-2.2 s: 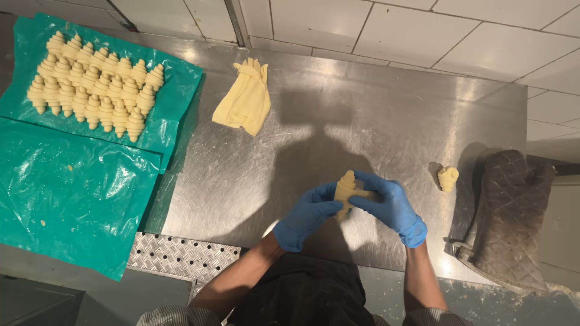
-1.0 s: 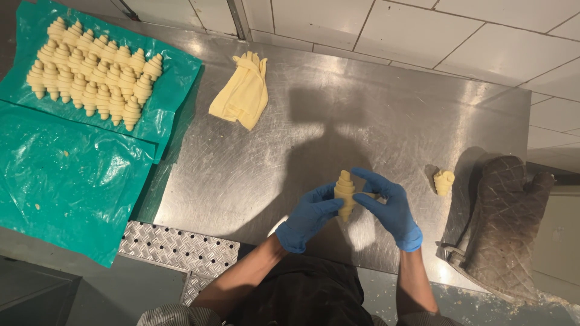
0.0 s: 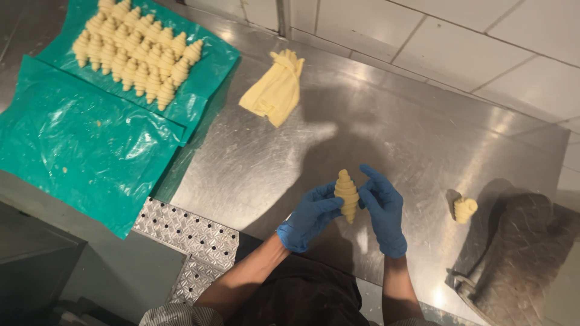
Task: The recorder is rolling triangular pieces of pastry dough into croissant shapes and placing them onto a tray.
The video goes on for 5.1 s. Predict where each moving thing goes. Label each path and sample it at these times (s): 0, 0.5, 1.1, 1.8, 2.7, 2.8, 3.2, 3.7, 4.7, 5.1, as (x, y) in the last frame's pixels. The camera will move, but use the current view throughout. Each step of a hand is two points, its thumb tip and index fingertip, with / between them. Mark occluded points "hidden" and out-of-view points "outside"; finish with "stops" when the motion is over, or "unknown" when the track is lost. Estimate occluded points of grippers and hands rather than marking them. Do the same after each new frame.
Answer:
rolled dough croissant: (346, 195) (271, 176) (148, 126) (143, 127) (140, 121) (139, 121) (138, 123) (139, 120) (144, 111) (144, 111)
croissant dough piece: hidden hidden hidden hidden hidden hidden hidden hidden (280, 110) (294, 99)
left hand: (339, 199)/(349, 184) (261, 180)/(272, 165) (152, 134)/(139, 117) (149, 135)/(134, 118) (146, 128)/(129, 111) (146, 128)/(125, 108) (145, 128)/(125, 109) (147, 129)/(126, 108) (237, 126)/(225, 103) (280, 114)/(268, 87)
right hand: (361, 191)/(364, 168) (284, 172)/(291, 146) (279, 173)/(287, 155) (276, 171)/(282, 154) (259, 119)/(264, 97) (260, 120)/(262, 102) (278, 88)/(285, 77) (278, 96)/(285, 85) (289, 75)/(294, 77) (318, 80)/(313, 82)

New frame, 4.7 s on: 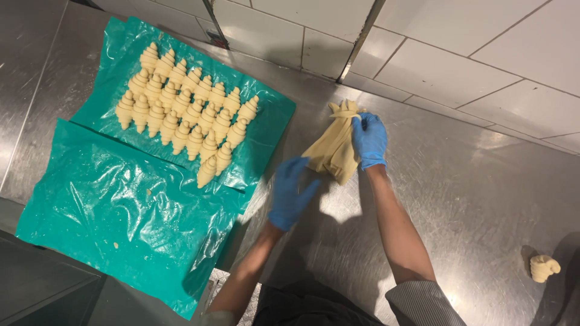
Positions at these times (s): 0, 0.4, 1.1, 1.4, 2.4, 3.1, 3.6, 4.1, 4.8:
croissant dough piece: (344, 152) (358, 140) (412, 246) (414, 270) (419, 255) (422, 240) (432, 227) (428, 227) (426, 250)
left hand: (317, 183)/(306, 160) (353, 162)/(340, 135) (400, 270)/(408, 254) (420, 285)/(420, 265) (425, 322)/(421, 278) (424, 318)/(416, 274) (424, 316)/(415, 274) (424, 318)/(417, 277) (416, 324)/(402, 269)
right hand: (356, 117)/(359, 117) (386, 121)/(380, 123) (440, 215)/(430, 208) (439, 269)/(415, 251) (424, 234)/(414, 228) (445, 187)/(437, 186) (465, 155)/(456, 155) (462, 139)/(453, 140) (409, 302)/(430, 286)

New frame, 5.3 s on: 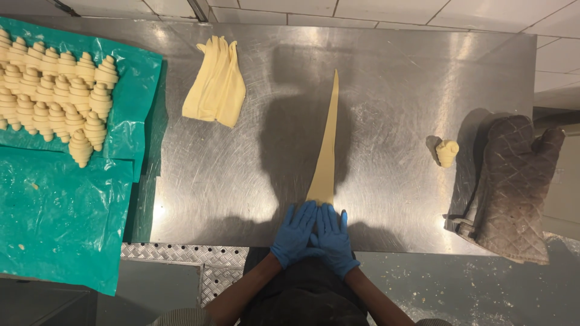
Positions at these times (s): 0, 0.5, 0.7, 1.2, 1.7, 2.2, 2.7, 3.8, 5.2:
croissant dough piece: (324, 169) (324, 166) (324, 170) (326, 164) (327, 164) (328, 158) (330, 148) (347, 189) (355, 189)
left hand: (325, 254)/(314, 209) (327, 235)/(313, 193) (326, 245)/(315, 198) (327, 222)/(318, 185) (316, 192)/(321, 181) (321, 185)/(323, 168) (327, 173)/(336, 157) (336, 191)/(348, 182) (344, 195)/(353, 180)
right hand: (310, 235)/(320, 210) (303, 225)/(321, 193) (314, 222)/(324, 198) (318, 209)/(324, 184) (327, 192)/(329, 183) (326, 186)/(330, 175) (332, 175)/(336, 162) (354, 199)/(353, 161) (368, 201)/(381, 193)

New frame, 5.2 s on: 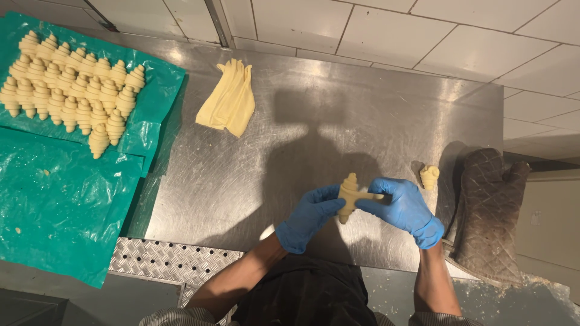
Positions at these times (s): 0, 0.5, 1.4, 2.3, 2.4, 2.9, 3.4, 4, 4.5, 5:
croissant dough piece: (349, 197) (348, 199) (347, 199) (345, 196) (346, 198) (347, 196) (347, 196) (348, 187) (286, 162) (53, 143)
left hand: (338, 202)/(347, 190) (341, 206)/(352, 190) (341, 202)/(351, 189) (343, 205)/(353, 188) (342, 205)/(352, 187) (342, 204)/(351, 182) (341, 199)/(350, 181) (341, 196)/(349, 176) (275, 166)/(287, 153) (68, 149)/(52, 135)
right hand: (360, 206)/(372, 200) (359, 205)/(371, 202) (361, 205)/(369, 202) (357, 201)/(368, 201) (361, 201)/(370, 199) (362, 199)/(368, 197) (363, 196)/(362, 188) (363, 187)/(359, 181) (294, 151)/(288, 133) (253, 156)/(246, 148)

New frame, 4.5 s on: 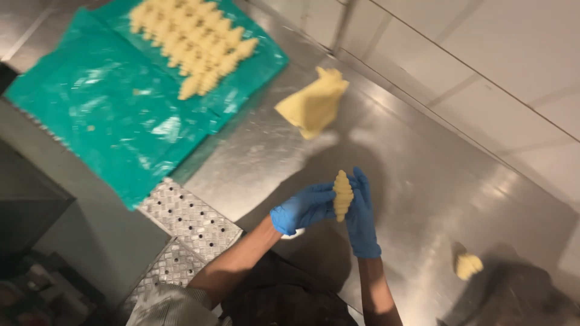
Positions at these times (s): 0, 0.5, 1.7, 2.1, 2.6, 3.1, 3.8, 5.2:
croissant dough piece: (342, 195) (167, 72) (166, 79) (173, 82) stops
flat dough triangle: hidden hidden hidden hidden (326, 137) (388, 147) (351, 203) (336, 212)
flat dough triangle: hidden hidden hidden hidden (323, 130) (389, 129) (357, 202) (417, 251)
left hand: (332, 193)/(347, 188) (170, 81)/(166, 64) (170, 91)/(168, 70) (154, 87)/(138, 70) (310, 132)/(290, 92) (331, 133)/(330, 107) (342, 206)/(354, 206) (327, 218)/(331, 207)
right hand: (353, 189)/(356, 170) (312, 170)/(308, 160) (287, 145)/(312, 131) (292, 143)/(307, 129) (333, 146)/(331, 142) (408, 149)/(408, 143) (349, 218)/(349, 215) (436, 254)/(425, 243)

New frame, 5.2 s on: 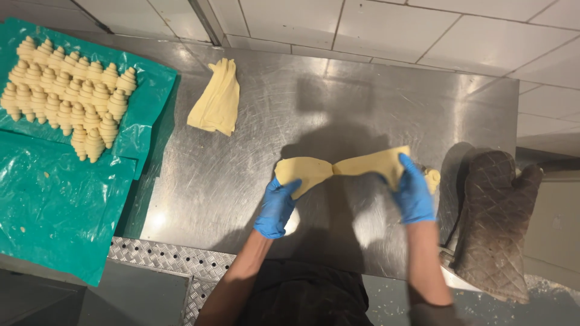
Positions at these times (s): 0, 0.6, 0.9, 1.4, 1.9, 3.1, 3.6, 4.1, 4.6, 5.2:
flat dough triangle: (302, 172) (282, 171) (306, 187) (321, 198) (314, 203) (313, 186) (314, 183) (310, 188) (312, 195) (313, 189)
flat dough triangle: (381, 164) (391, 120) stops
left hand: (296, 182)/(295, 171) (279, 188)/(283, 166) (310, 224)/(315, 201) (316, 217)/(317, 207) (307, 228)/(305, 226) (332, 254)/(324, 215) (328, 250)/(324, 213) (320, 251)/(302, 213) (315, 272)/(309, 229) (320, 263)/(310, 216)
right hand: (402, 157)/(391, 153) (343, 164)/(338, 169) (317, 177)/(299, 178) (322, 189)/(317, 182) (311, 181)/(313, 180) (314, 131)/(308, 135) (312, 124)/(308, 127) (311, 239)/(324, 217) (308, 255)/(314, 231) (305, 241)/(315, 216)

